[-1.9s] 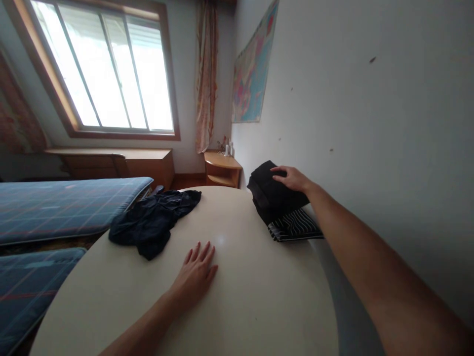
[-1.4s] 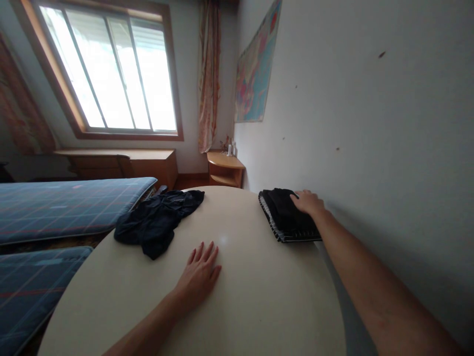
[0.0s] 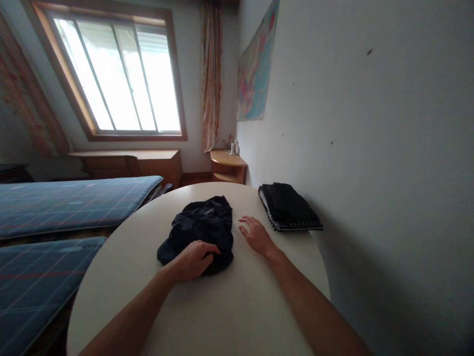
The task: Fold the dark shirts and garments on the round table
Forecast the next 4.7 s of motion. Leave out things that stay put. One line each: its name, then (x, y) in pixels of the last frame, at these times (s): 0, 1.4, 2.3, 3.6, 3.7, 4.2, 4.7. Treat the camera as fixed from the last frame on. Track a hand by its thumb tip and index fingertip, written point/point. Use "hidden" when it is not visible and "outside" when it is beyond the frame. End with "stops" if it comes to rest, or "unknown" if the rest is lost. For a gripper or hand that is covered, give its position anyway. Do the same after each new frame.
navy short-sleeved button shirt: (200, 232) (209, 253) (210, 266) (216, 264) (218, 263) (216, 248) (219, 248)
left hand: (214, 254)/(221, 256) (194, 228)/(191, 218) (196, 226)/(196, 222) unknown
right hand: (241, 226)/(238, 221) (246, 222)/(246, 209) (250, 220)/(253, 206) (242, 245)/(242, 226) (243, 243)/(243, 232) (251, 222)/(252, 224) (250, 222)/(249, 215)

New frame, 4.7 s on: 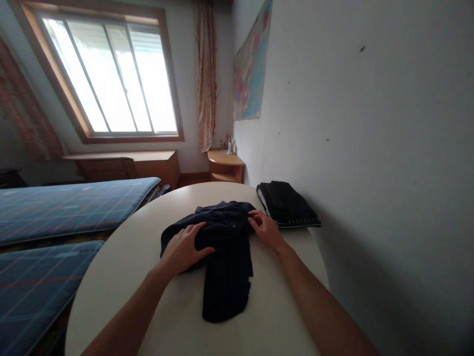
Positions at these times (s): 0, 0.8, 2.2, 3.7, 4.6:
navy short-sleeved button shirt: (218, 248) (209, 245) (213, 243) (211, 213) (205, 247)
left hand: (207, 245)/(203, 223) (182, 227)/(176, 214) (164, 216)/(164, 217) (198, 208)/(193, 202) (175, 227)/(172, 219)
right hand: (249, 220)/(248, 214) (245, 227)/(247, 209) (257, 213)/(252, 213) (224, 222)/(225, 212) (235, 228)/(235, 226)

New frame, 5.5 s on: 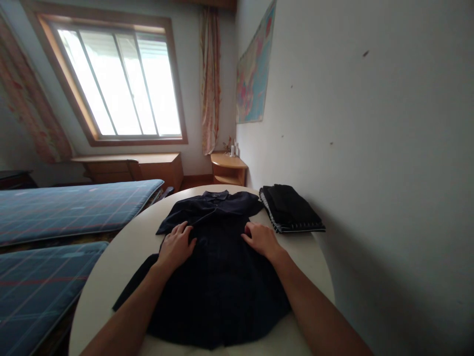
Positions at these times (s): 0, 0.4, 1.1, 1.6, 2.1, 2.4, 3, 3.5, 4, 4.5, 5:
navy short-sleeved button shirt: (212, 265) (213, 264) (212, 229) (210, 222) (210, 235) (214, 244) (213, 248) (207, 262) (205, 257) (200, 262) (201, 260)
left hand: (193, 238)/(192, 231) (200, 236)/(194, 217) (204, 211)/(196, 205) (201, 206)/(195, 196) (204, 224)/(202, 210) (203, 237)/(197, 223) (175, 231)/(176, 235) (169, 229)/(161, 233) (177, 219)/(171, 216) (189, 225)/(188, 214) (188, 219)/(194, 212)
right hand: (243, 235)/(246, 234) (231, 242)/(234, 229) (224, 213)/(228, 205) (223, 209)/(226, 202) (226, 220)/(229, 212) (232, 230)/(237, 219) (256, 230)/(245, 223) (245, 241)/(238, 235) (249, 241)/(237, 234) (245, 243)/(237, 234) (236, 251)/(234, 236)

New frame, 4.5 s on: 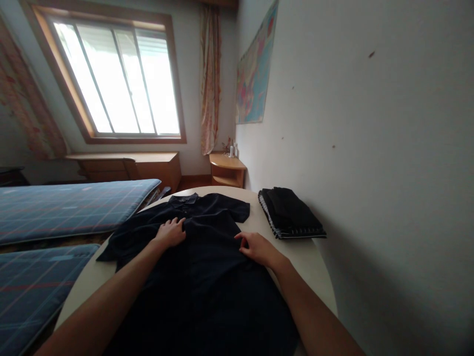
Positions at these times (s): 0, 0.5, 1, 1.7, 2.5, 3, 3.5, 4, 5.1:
navy short-sleeved button shirt: (194, 269) (195, 267) (191, 265) (188, 264) (187, 260) (187, 267) (192, 270) (196, 270) (196, 263)
left hand: (184, 229)/(184, 217) (183, 222)/(190, 215) (189, 218)/(186, 209) (195, 219)/(190, 209) unknown
right hand: (242, 250)/(234, 240) (233, 258)/(231, 241) (207, 331)/(193, 281) outside/(191, 327) (184, 350)/(181, 341) outside/(162, 339) (214, 266)/(216, 243) (220, 259)/(223, 237) (247, 203)/(249, 203)

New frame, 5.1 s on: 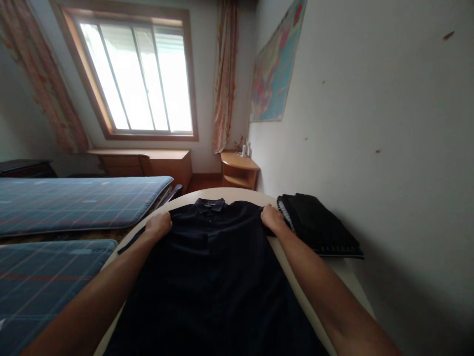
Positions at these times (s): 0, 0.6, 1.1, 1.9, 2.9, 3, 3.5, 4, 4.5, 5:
left hand: (168, 219)/(167, 219) (207, 226)/(201, 216) (209, 241)/(207, 225) (222, 248)/(221, 233) (222, 249)/(221, 233) (222, 249)/(221, 233) (221, 249)/(221, 232) (224, 253)/(228, 234) (228, 245)/(225, 229) (223, 240)/(223, 228)
right hand: (267, 210)/(268, 210) (236, 222)/(240, 210) (235, 244)/(248, 228) (264, 230)/(268, 225) (254, 233)/(252, 229) (252, 239)/(249, 235) (246, 245)/(241, 241) (249, 245)/(244, 242) (251, 251)/(250, 237) (257, 244)/(257, 231)

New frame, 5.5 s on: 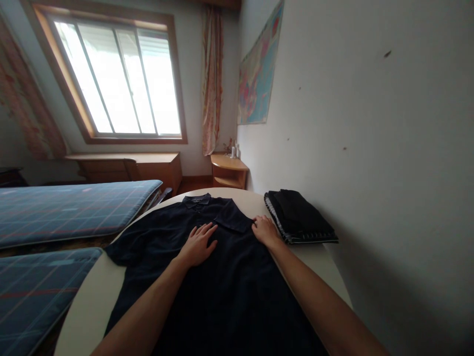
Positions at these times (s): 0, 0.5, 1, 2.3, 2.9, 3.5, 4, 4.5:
navy short-sleeved button shirt: (203, 274) (203, 274) (198, 273) (191, 277) (189, 279) (189, 280) (195, 281) (191, 262)
left hand: (215, 241)/(217, 226) (217, 243)/(219, 229) (209, 230)/(209, 215) (206, 230)/(209, 227) (203, 233)/(207, 228) (205, 236)/(211, 228) (215, 245)/(221, 234) (215, 245)/(222, 233)
right hand: (254, 224)/(254, 222) (252, 218)/(249, 218) (230, 217)/(228, 211) (221, 292)/(213, 260) outside/(199, 306) (214, 314)/(205, 270) (239, 245)/(236, 242) (243, 209)/(240, 205)

